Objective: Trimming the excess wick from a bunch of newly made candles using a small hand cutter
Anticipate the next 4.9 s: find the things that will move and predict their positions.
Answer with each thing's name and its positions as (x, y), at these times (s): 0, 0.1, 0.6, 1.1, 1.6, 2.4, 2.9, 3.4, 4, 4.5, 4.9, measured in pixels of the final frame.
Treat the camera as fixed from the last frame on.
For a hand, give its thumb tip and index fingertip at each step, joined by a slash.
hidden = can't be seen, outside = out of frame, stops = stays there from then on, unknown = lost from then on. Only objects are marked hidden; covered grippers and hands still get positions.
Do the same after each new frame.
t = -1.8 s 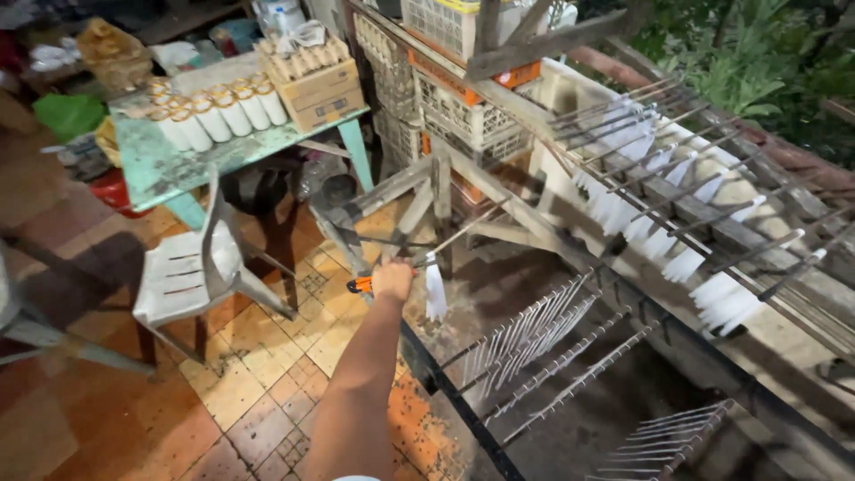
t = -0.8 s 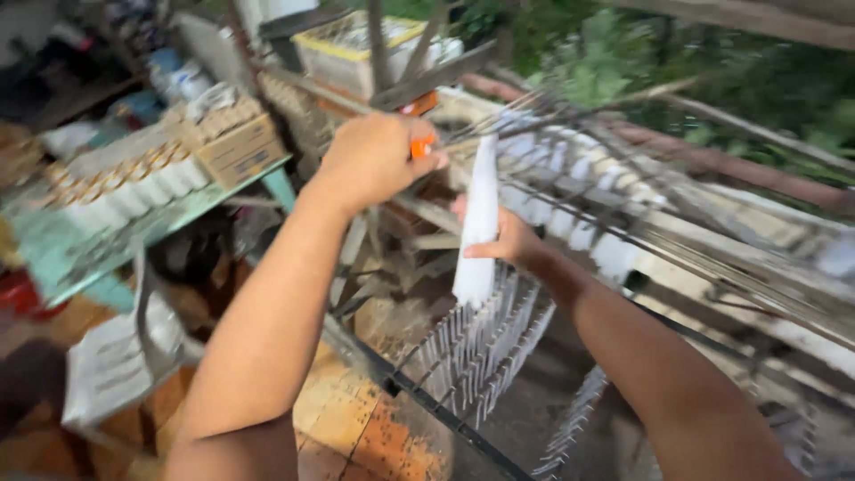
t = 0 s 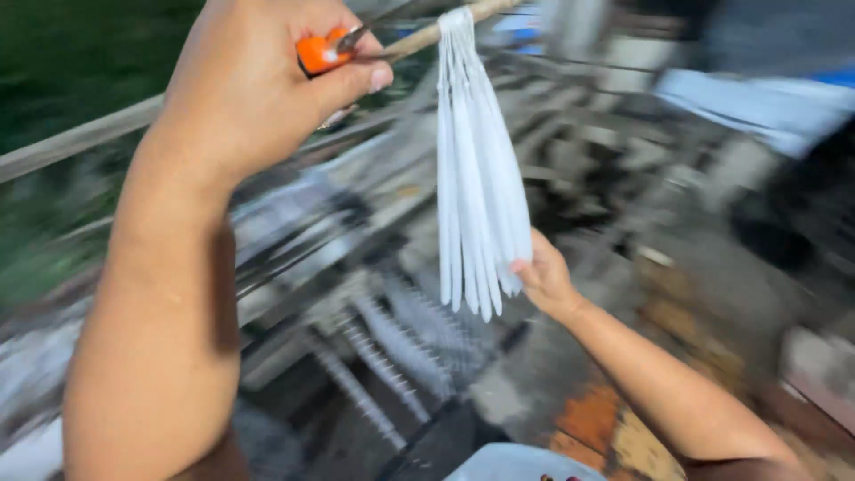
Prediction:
orange and black utility cutter: (325, 51) outside outside outside outside outside outside hidden hidden hidden hidden
bunch of white taper candles: (478, 180) (555, 157) (783, 135) outside outside outside outside hidden hidden hidden hidden
thin wooden stick: (448, 27) outside outside outside outside hidden hidden hidden hidden hidden hidden
left hand: (385, 77)/(360, 79) (498, 27)/(483, 20) (797, 6)/outside outside outside outside outside unknown
right hand: (513, 261)/(508, 234) (588, 231)/(576, 210) (808, 228)/(807, 226) outside outside unknown

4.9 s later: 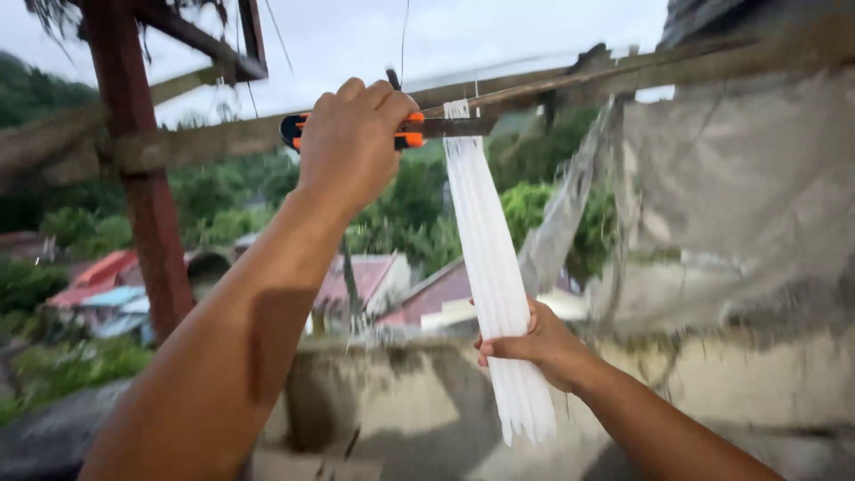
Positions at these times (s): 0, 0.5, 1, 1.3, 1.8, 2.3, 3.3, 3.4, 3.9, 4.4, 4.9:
orange and black utility cutter: (398, 130) (409, 33) (412, 45) (420, 51) (494, 4) (505, 2) (448, 191) (421, 222) (462, 271) (436, 267) (453, 277)
bunch of white taper candles: (494, 274) (462, 201) (478, 196) (489, 202) (500, 201) (500, 201) (500, 201) (500, 201) (495, 197) (490, 203) (499, 202)
thin wooden stick: (574, 77) (538, 17) (537, 50) (545, 71) (465, 101) stops
thin stick with a single hanging candle: hidden (533, 57) (537, 25) outside hidden hidden hidden hidden hidden hidden hidden
left hand: (374, 133)/(410, 114) (400, 35)/(414, 24) (395, 42)/(405, 64) (410, 47)/(411, 68) (503, 13)/(486, 9) (508, 25)/(501, 28) (466, 191)/(460, 174) (447, 218)/(444, 207) (493, 280)/(481, 261) (463, 273)/(456, 272) (459, 282)/(447, 280)
right hand: (483, 350)/(473, 308) (615, 78)/(626, 40) (642, 29)/(634, 31) outside unknown

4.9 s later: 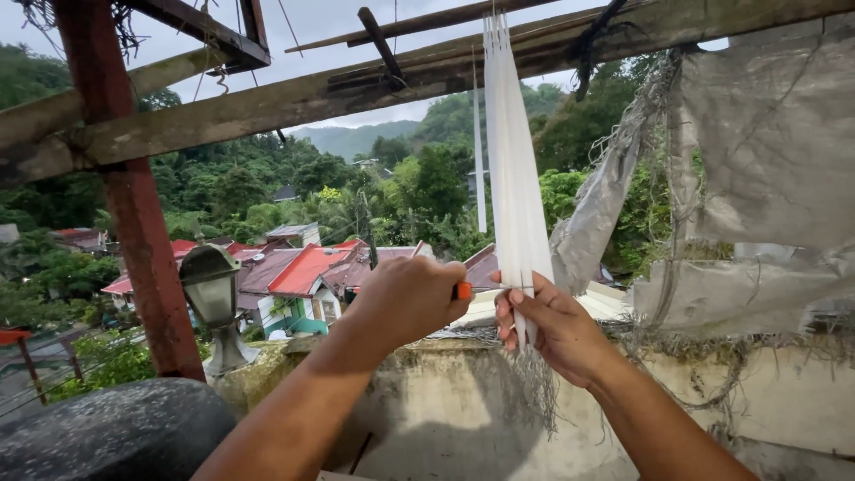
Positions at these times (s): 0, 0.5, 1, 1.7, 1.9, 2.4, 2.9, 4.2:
orange and black utility cutter: (457, 290) (458, 290) (475, 294) (488, 295) (484, 295) (460, 298) (470, 302) (504, 294)
left hand: (466, 297)/(450, 293) (463, 293)/(446, 292) (481, 297)/(462, 295) (499, 305)/(476, 295) (493, 305)/(472, 295) (461, 306)/(459, 306) (475, 324)/(468, 311) (508, 305)/(492, 298)
right hand: (511, 293)/(493, 285) (510, 295)/(492, 290) (524, 296)/(509, 315) (534, 299)/(519, 317) (534, 302)/(519, 317) (515, 426)/(503, 406) (535, 292)/(546, 289) (545, 300)/(540, 306)

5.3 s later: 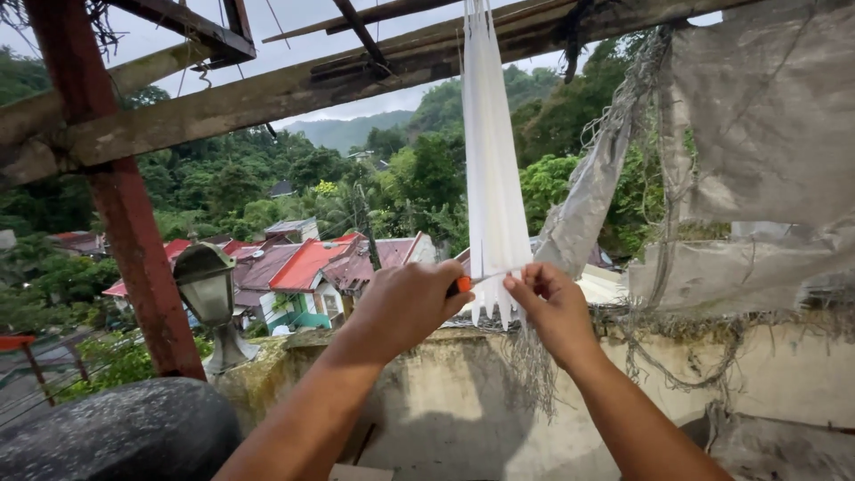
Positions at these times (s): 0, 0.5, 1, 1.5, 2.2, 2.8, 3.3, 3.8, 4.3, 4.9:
orange and black utility cutter: (460, 285) (469, 285) (481, 285) (483, 285) (468, 288) (456, 287) (458, 282) (466, 284) (467, 286) (477, 288)
right hand: (507, 284)/(518, 291) (524, 283)/(528, 286) (532, 281)/(525, 284) (533, 280)/(523, 281) (505, 301)/(517, 291) (497, 288)/(507, 287) (501, 286)/(504, 286) (516, 283)/(509, 281) (526, 284)/(517, 280) (518, 298)/(510, 294)

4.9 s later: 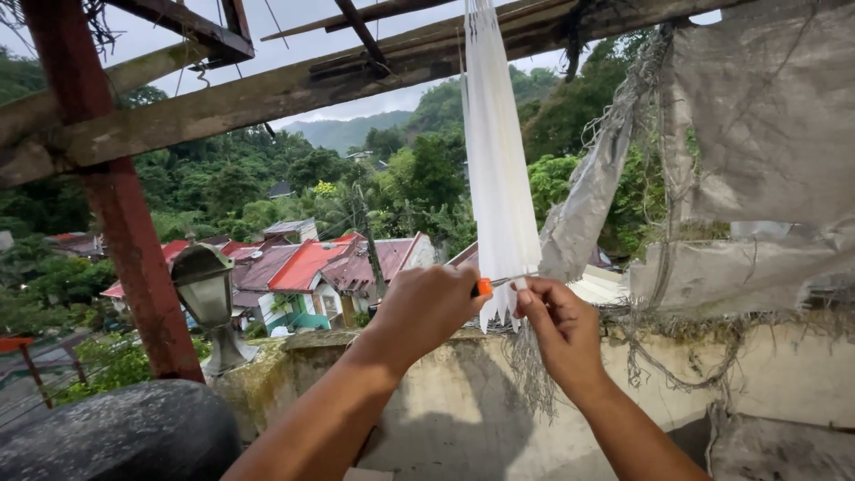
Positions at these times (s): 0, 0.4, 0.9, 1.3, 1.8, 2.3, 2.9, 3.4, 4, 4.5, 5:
orange and black utility cutter: (478, 287) (465, 289) (457, 290) (455, 285) (457, 284) (455, 285) (473, 286) (486, 291) (468, 296) (475, 284) (491, 287)
left hand: (481, 305)/(465, 298) (475, 300)/(455, 303) (463, 307)/(451, 298) (453, 297)/(441, 293) (456, 300)/(442, 294) (456, 300)/(442, 293) (472, 300)/(459, 296) (487, 294)/(471, 302) (471, 313)/(456, 303) (471, 296)/(458, 292) (497, 302)/(479, 298)
right hand: (520, 297)/(511, 293) (522, 317)/(512, 308) (500, 284)/(515, 286) (503, 285)/(511, 284) (512, 285)/(512, 287) (510, 283)/(508, 286) (527, 285)/(516, 290) (514, 314)/(502, 322) (528, 278)/(540, 269) (532, 281)/(533, 283) (546, 283)/(534, 291)

